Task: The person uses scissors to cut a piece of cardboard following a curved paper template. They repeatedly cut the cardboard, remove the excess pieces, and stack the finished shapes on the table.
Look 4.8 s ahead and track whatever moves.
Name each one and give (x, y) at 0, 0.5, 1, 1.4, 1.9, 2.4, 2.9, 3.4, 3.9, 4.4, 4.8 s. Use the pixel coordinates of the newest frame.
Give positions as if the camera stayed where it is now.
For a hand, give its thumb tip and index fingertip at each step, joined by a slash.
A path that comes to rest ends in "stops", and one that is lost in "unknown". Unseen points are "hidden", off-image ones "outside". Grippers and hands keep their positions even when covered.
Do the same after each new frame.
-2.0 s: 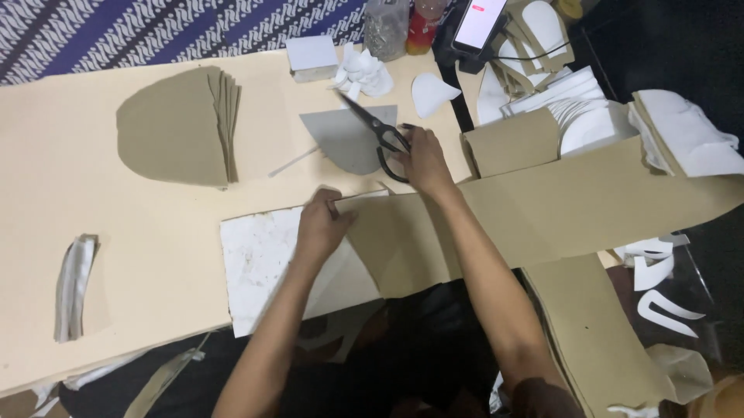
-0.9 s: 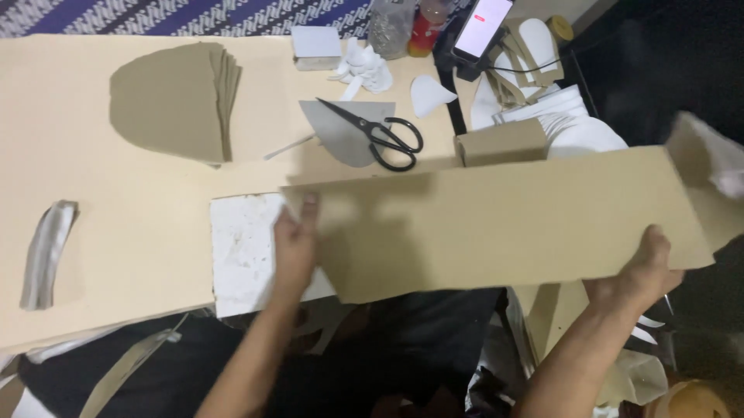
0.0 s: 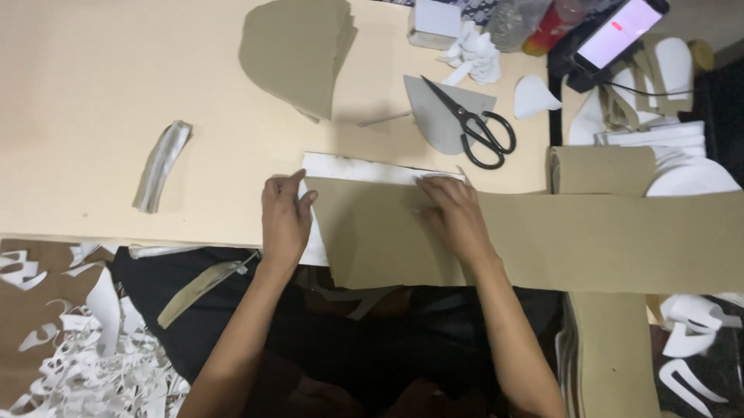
black scissors: (468, 118) (468, 118) (467, 116) (469, 118) (516, 127) stops
grey curved paper template: (445, 113) (445, 113) (445, 113) (445, 113) (445, 113) (448, 116) (374, 230) (366, 219) stops
long tan cardboard strip: (529, 239) (530, 236) (538, 236) (551, 238) (551, 238) (532, 238) stops
left hand: (313, 193)/(304, 174) (335, 189)/(335, 177) (402, 235)/(401, 193) (403, 236)/(402, 194) (404, 235)/(401, 195) (397, 231)/(395, 195) (326, 210)/(334, 207) (330, 198)/(311, 206) (323, 195)/(305, 200) stops
right hand: (426, 210)/(420, 184) (419, 192)/(413, 182) (445, 146)/(452, 134) (483, 145)/(503, 127) (508, 154)/(534, 146) (456, 112)/(498, 116) (404, 229)/(411, 224) (391, 221)/(409, 226) (390, 219)/(408, 227) (390, 218)/(408, 226) (390, 216)/(413, 222)

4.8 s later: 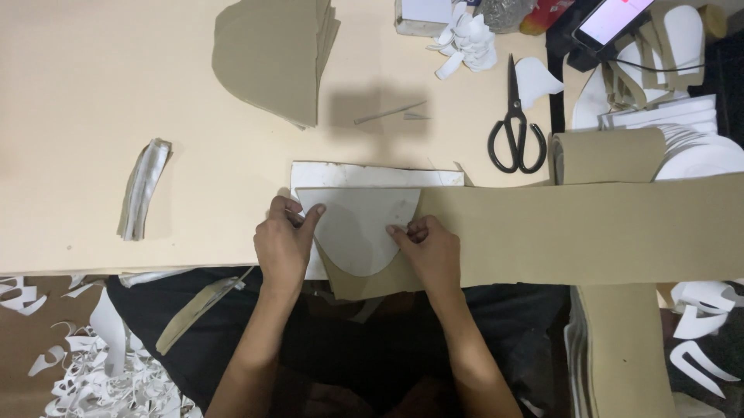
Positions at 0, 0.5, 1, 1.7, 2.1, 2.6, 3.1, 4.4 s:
black scissors: (515, 116) (515, 116) (515, 116) (543, 119) (445, 366) (447, 370) (429, 372) (383, 341)
left hand: (321, 209)/(299, 214) (383, 245)/(393, 208) (389, 248)/(399, 212) (389, 249)/(403, 218) (378, 249)/(400, 224) (381, 290)/(402, 232) (392, 288)/(402, 231) (386, 280)/(386, 261)
right hand: (389, 226)/(413, 229) (391, 226)/(412, 217) (404, 222)/(417, 211) (523, 161)/(538, 149) (440, 379)/(425, 376) (440, 384)/(434, 381) (418, 388)/(407, 394) (377, 336)/(362, 376)

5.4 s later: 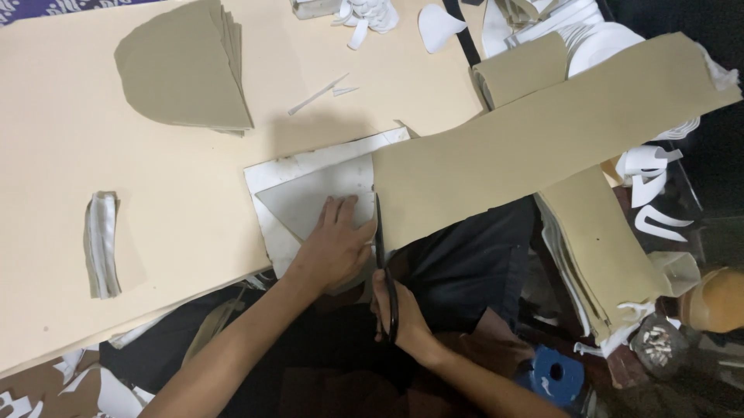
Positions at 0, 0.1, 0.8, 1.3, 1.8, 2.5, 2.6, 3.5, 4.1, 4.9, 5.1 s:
black scissors: (384, 267) (383, 262) (383, 215) (387, 211) (453, 153) (462, 128) (470, 119) (409, 123) stops
grey curved paper template: (321, 201) (320, 200) (321, 197) (323, 201) (332, 205) (331, 207) (332, 206) (353, 202) (371, 206) (356, 190) (342, 186)
single tan cardboard piece: hidden hidden hidden hidden (350, 249) (348, 256) (350, 257) (407, 198) (405, 181) (385, 157) (365, 149)
left hand: (365, 245)/(369, 228) (366, 243)/(372, 224) (364, 244)/(367, 229) (367, 250)/(365, 232) (330, 195)/(332, 179) (334, 190)/(326, 169) (333, 188)/(328, 170) (333, 193)/(321, 172) (344, 190)/(347, 183) (335, 181)/(325, 162) (320, 185)/(316, 170)
right hand: (374, 269)/(374, 306) (377, 264)/(373, 304) (378, 214)/(367, 256) (372, 214)/(375, 249) (439, 186)/(460, 178) (437, 168)/(454, 159) (442, 168)/(456, 157) (464, 153)/(398, 151) (400, 196)/(404, 180) (394, 195)/(399, 181) (381, 210)/(386, 193)

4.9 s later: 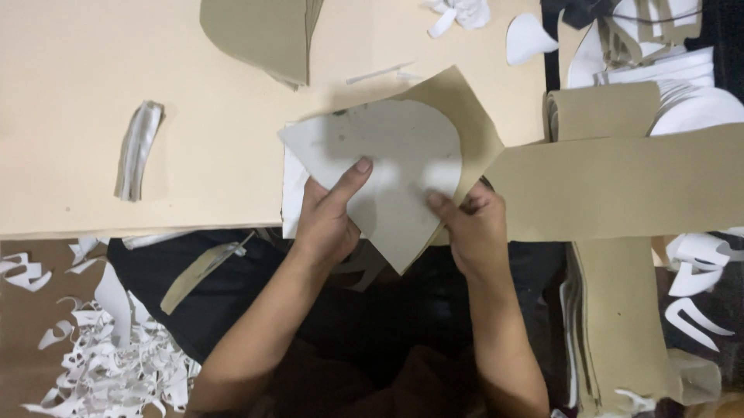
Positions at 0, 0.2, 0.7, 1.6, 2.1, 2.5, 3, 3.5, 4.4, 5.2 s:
black scissors: (459, 121) (459, 121) (459, 121) (467, 162) (466, 165) (489, 153) (480, 166) (482, 168) (439, 271) (447, 271)
grey curved paper template: (384, 174) (372, 166) (371, 166) (324, 154) (325, 140) (367, 189) (360, 199) (360, 204) (320, 169) (344, 180)
single tan cardboard piece: (424, 151) (407, 136) (398, 134) (341, 122) (332, 109) (383, 152) (380, 165) (376, 171) (324, 129) (358, 147)
left hand: (365, 158)/(363, 137) (349, 157)/(351, 142) (326, 152)/(328, 131) (349, 177)/(328, 166) (350, 156)/(334, 148) (389, 206)/(368, 191) (356, 197)/(356, 185) (374, 221)/(342, 195) (336, 186)/(308, 151) (354, 199)/(326, 161)
right hand: (420, 193)/(430, 181) (402, 204)/(413, 188) (419, 222)/(427, 225) (457, 203)/(462, 179) (462, 202)/(483, 193) (435, 195)/(456, 181) (404, 214)/(444, 198) (403, 214)/(443, 199) (423, 313)/(397, 273) (437, 315)/(407, 283)

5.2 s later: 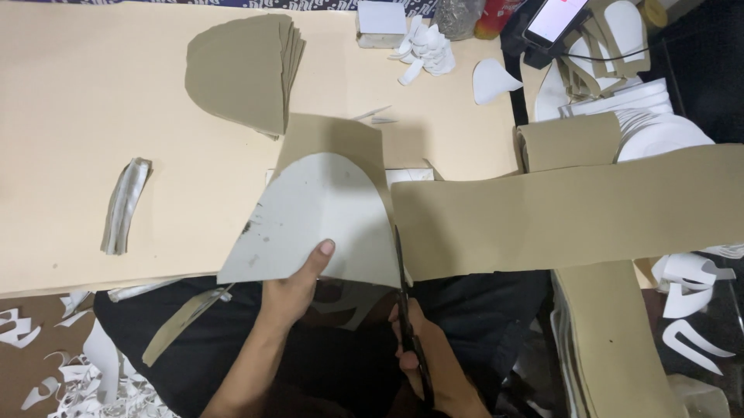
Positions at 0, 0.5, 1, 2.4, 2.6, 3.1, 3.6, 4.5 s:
black scissors: (406, 313) (413, 311) (415, 313) (408, 323) (409, 324) (411, 326) (433, 208) (422, 201)
grey curved paper template: (316, 224) (332, 241) (344, 260) (316, 305) (320, 307) (325, 308) (333, 243) (438, 165)
single tan cardboard piece: (328, 192) (349, 212) (363, 237) (325, 303) (328, 304) (332, 305) (333, 243) (334, 220)
left hand: (325, 242)/(299, 206) (337, 260)/(320, 230) (344, 276)/(337, 239) (297, 306)/(329, 291) (301, 309)/(336, 297) (311, 310)/(349, 298) (325, 253)/(345, 231) (329, 208)/(341, 205)
right hand: (412, 355)/(388, 321) (399, 338)/(394, 310) (403, 351)/(401, 348) (413, 346)/(379, 319) (428, 363)/(388, 342) (442, 367)/(420, 364) (434, 235)/(451, 215) (480, 146)/(478, 139)

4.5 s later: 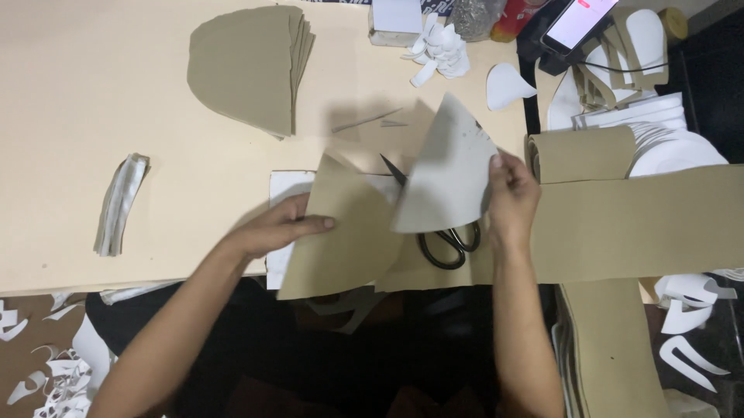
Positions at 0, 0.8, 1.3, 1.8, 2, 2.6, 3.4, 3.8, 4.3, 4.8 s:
single tan cardboard piece: (343, 232) (301, 147) (246, 69) (252, 56) (257, 51) (285, 53) hidden hidden hidden hidden
stack of curved tan cardboard shapes: (250, 67) (250, 67) (250, 67) (256, 60) (260, 53) (293, 56) (370, 279) (374, 301) (375, 292) (370, 296)
left hand: (340, 220)/(350, 215) (253, 156)/(278, 143) (215, 68)/(159, 30) (243, 51)/(194, 83) (268, 46)/(224, 72) (288, 41)/(270, 63) (320, 268)/(354, 235) (324, 267)/(357, 232) (311, 251)/(337, 227) (309, 249)/(338, 223)
right hand: (495, 158)/(492, 150) (353, 181)/(371, 166) (443, 188)/(454, 178) (422, 180)/(431, 169) (414, 189)/(425, 179) (411, 208)/(427, 181) (442, 317)/(426, 231) (432, 306)/(422, 243) (453, 303)/(440, 293) (449, 304)/(454, 281)

